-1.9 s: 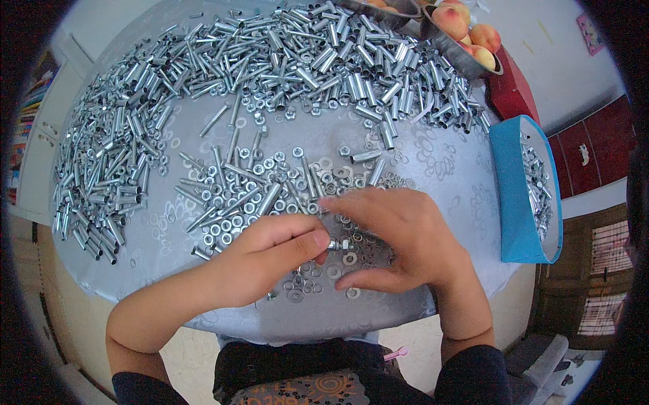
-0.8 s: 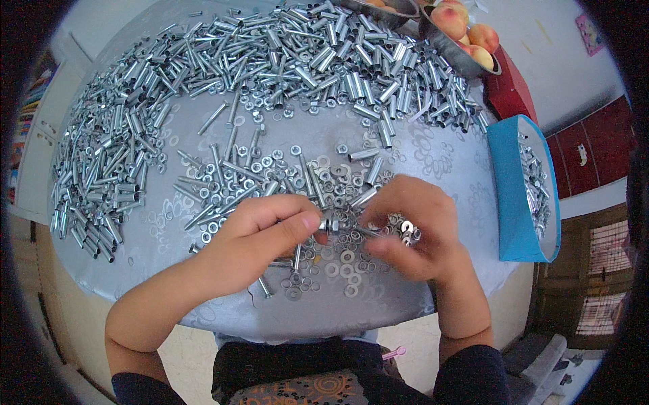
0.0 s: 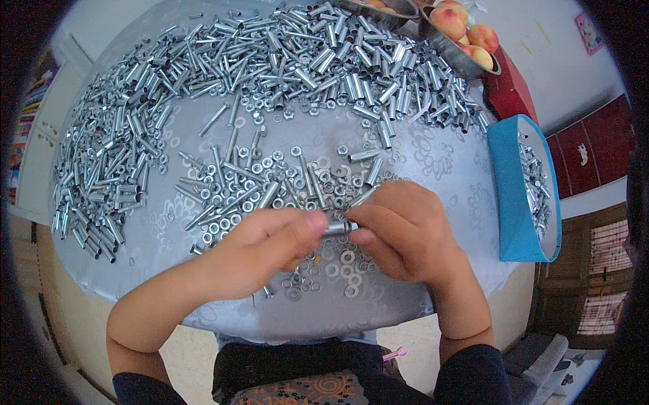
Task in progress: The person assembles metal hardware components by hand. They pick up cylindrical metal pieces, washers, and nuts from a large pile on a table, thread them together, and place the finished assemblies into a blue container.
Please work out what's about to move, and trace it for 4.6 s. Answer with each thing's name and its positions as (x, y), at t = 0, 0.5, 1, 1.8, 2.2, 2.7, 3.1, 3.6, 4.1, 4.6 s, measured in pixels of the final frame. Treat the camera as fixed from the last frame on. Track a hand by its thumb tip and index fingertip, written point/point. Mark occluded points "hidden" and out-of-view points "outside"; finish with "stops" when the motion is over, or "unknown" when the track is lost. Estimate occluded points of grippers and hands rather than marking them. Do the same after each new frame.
assembled sleeve anchor with nut: (334, 229) (336, 239) (336, 243) (542, 147) hidden hidden hidden hidden hidden hidden
steel anchor bolt: (317, 187) (317, 187) (317, 187) (317, 187) (317, 187) (317, 187) (317, 187) (316, 185) (332, 181) (332, 211)
steel tube sleeve: (268, 195) (268, 195) (268, 195) hidden hidden hidden hidden (293, 192) (300, 194) (299, 197)
left hand: (314, 223)/(315, 253) (328, 244)/(316, 265) (332, 257)/(313, 266) (317, 259)/(308, 239) (270, 186)/(286, 167) (285, 208)/(291, 181) (282, 214)/(274, 192) (298, 207)/(293, 188) (302, 211)/(299, 185) (305, 213)/(304, 175)
right hand: (349, 240)/(353, 217) (349, 253)/(350, 225) (346, 255)/(361, 242) (551, 145)/(532, 137) (374, 187)/(370, 169) (341, 221)/(340, 200) (334, 210)/(333, 196) (335, 214)/(326, 200) (351, 213)/(351, 199) (354, 232)/(352, 214)

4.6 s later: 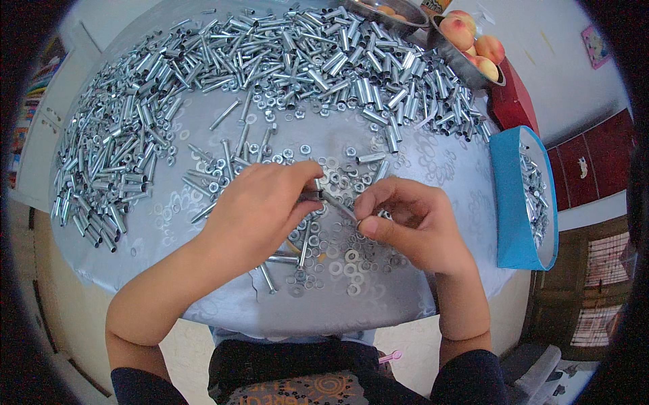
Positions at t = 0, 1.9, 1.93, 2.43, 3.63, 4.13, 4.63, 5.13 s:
steel anchor bolt: (342, 209) (328, 197) (329, 197) (327, 194) (332, 207) (331, 207) (319, 228) (301, 207)
steel tube sleeve: (309, 194) (318, 190) (319, 190) (317, 187) (327, 205) (326, 205) (311, 227) (296, 208)
flat steel washer: hidden hidden hidden (353, 199) (345, 210) (344, 212) (325, 229) (312, 205)
left hand: (312, 211)/(313, 173) (301, 173)/(305, 175) (300, 173)/(305, 175) (300, 173)/(304, 173) (304, 188)/(318, 198) (308, 177)/(315, 208) (314, 184)/(310, 237) (302, 170)/(288, 222)
right hand: (361, 230)/(359, 213) (349, 218)/(345, 196) (350, 217)/(345, 195) (360, 212)/(365, 189) (352, 225)/(356, 205) (353, 230)/(356, 206) (353, 245)/(353, 218) (379, 218)/(361, 201)

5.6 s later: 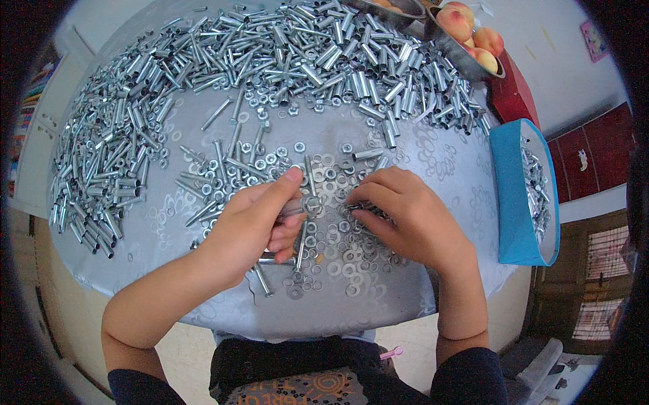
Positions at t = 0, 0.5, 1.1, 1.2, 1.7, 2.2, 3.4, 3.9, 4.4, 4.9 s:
steel anchor bolt: (296, 207) (292, 204) (294, 204) (293, 203) (316, 214) (317, 215) (319, 217) (319, 225) (321, 234) (320, 234)
steel tube sleeve: (291, 208) (287, 205) (289, 205) (288, 204) (310, 215) (313, 215) (315, 217) (316, 225) (318, 234) (317, 234)
flat steel washer: (306, 205) (302, 202) (304, 202) (303, 201) (325, 214) (328, 214) (328, 217) (330, 226) (332, 235) (332, 234)
steel hex nut: hidden hidden hidden hidden (352, 217) (340, 217) (343, 217) (341, 225) (342, 236) (340, 235)
left hand: (295, 166)/(282, 223) (291, 165)/(283, 221) (293, 164)/(284, 222) (291, 165)/(283, 222) (309, 178)/(299, 233) (312, 186)/(301, 237) (315, 193)/(305, 241) (315, 198)/(301, 247) (318, 205)/(301, 251) (320, 208)/(304, 251)
right hand: (367, 214)/(363, 202) (367, 216)/(360, 202) (362, 233)/(347, 219) (361, 234)/(350, 218) (353, 233)/(350, 203) (350, 226)/(341, 205) (351, 228)/(343, 204) (341, 244)/(347, 218) (344, 255)/(340, 224) (341, 257)/(342, 220)

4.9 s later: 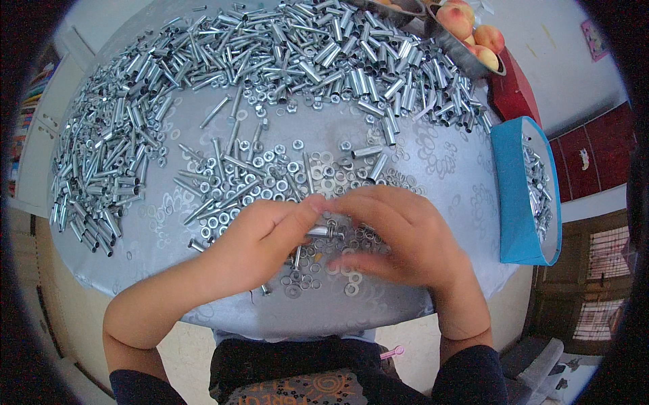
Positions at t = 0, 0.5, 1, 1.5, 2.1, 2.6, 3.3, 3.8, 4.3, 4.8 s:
steel anchor bolt: (317, 232) (318, 228) (315, 227) (317, 227) (318, 232) (315, 227) (320, 232) (322, 235) (324, 229) (333, 235)
steel tube sleeve: (314, 232) (315, 228) (312, 227) (314, 227) (314, 232) (312, 227) (317, 232) (319, 235) (321, 229) (331, 235)
flat steel washer: (330, 232) (329, 230) (326, 228) (329, 228) (330, 233) (326, 228) (331, 233) (333, 236) (333, 230) (345, 233)
steel hex nut: (338, 233) (337, 232) (334, 230) (336, 230) (336, 232) (334, 230) (338, 235) (341, 237) (340, 231) (352, 232)
left hand: (317, 206)/(301, 250) (316, 201)/(299, 252) (314, 200)/(295, 254) (316, 201)/(298, 252) (315, 203)/(295, 253) (317, 201)/(296, 251) (322, 206)/(301, 252) (325, 208)/(308, 250) (318, 199)/(314, 243) (326, 239)/(296, 252)
right hand: (338, 256)/(339, 218) (337, 249)/(347, 216) (340, 248)/(343, 216) (335, 245)/(345, 212) (340, 246)/(344, 229) (328, 251)/(332, 219) (329, 249)/(344, 229) (331, 252)/(337, 230) (340, 248)/(342, 223) (340, 247)/(353, 234)

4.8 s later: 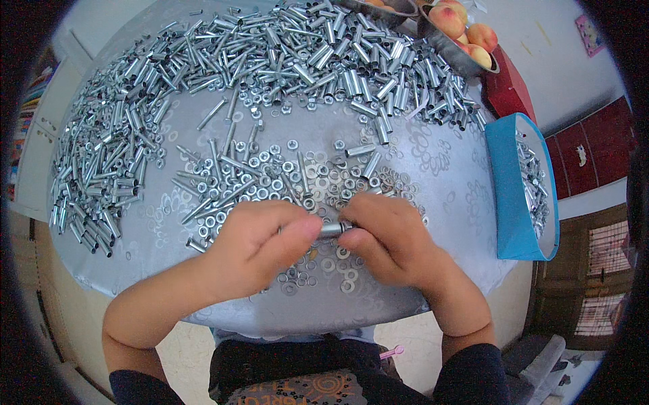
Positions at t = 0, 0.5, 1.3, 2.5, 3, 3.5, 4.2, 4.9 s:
steel anchor bolt: (329, 231) (426, 133) hidden hidden hidden hidden hidden hidden
steel tube sleeve: (327, 231) (422, 129) hidden hidden hidden hidden hidden hidden
steel hex nut: (347, 228) (440, 144) hidden hidden hidden hidden hidden hidden
steel tube sleeve: hidden (373, 197) hidden (344, 199) (338, 202) (334, 203) (336, 203) (333, 219)
steel anchor bolt: (291, 189) (291, 189) (291, 189) hidden hidden hidden (303, 193) (311, 218)
left hand: (321, 234)/(293, 249) (317, 255)/(306, 229) (281, 184)/(285, 164) (290, 215)/(315, 193) (308, 216)/(313, 192) (304, 214)/(306, 200) (302, 205)/(291, 198) (294, 216)/(316, 215)
right hand: (335, 243)/(348, 230) (455, 134)/(449, 175) (367, 205)/(360, 189) (349, 210)/(340, 182) (346, 215)/(332, 184) (346, 215)/(337, 183) (350, 214)/(336, 183) (342, 232)/(334, 201)

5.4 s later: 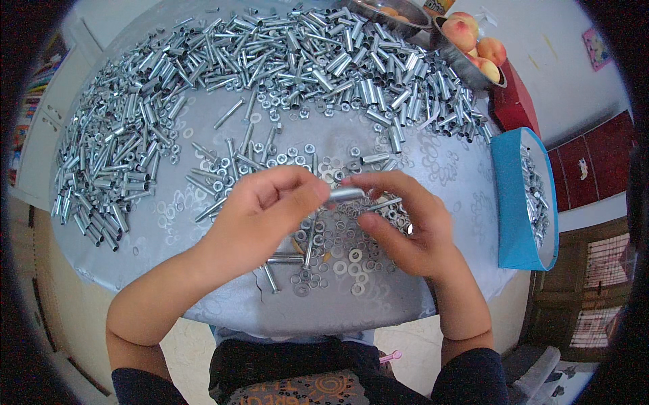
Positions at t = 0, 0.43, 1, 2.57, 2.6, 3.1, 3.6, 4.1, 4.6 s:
steel tube sleeve: (346, 194) (321, 166) (329, 180) (325, 193) (323, 190) (354, 199) (327, 169) stops
steel anchor bolt: (333, 195) (309, 169) (318, 185) (330, 203) (330, 203) (360, 197) (332, 167) stops
left hand: (320, 189)/(326, 201) (294, 152)/(307, 187) (316, 199)/(308, 177) (330, 208)/(313, 197) (329, 206)/(313, 196) (329, 203)/(323, 233) (304, 169)/(310, 204) (309, 172)/(314, 200) (311, 178)/(317, 204)
right hand: (363, 218)/(356, 182) (339, 216)/(324, 194) (360, 200)/(357, 190) (343, 226)/(340, 189) (343, 228)/(339, 191) (389, 206)/(385, 180) (361, 220)/(357, 200) (362, 219)/(356, 195) (356, 205)/(355, 185)

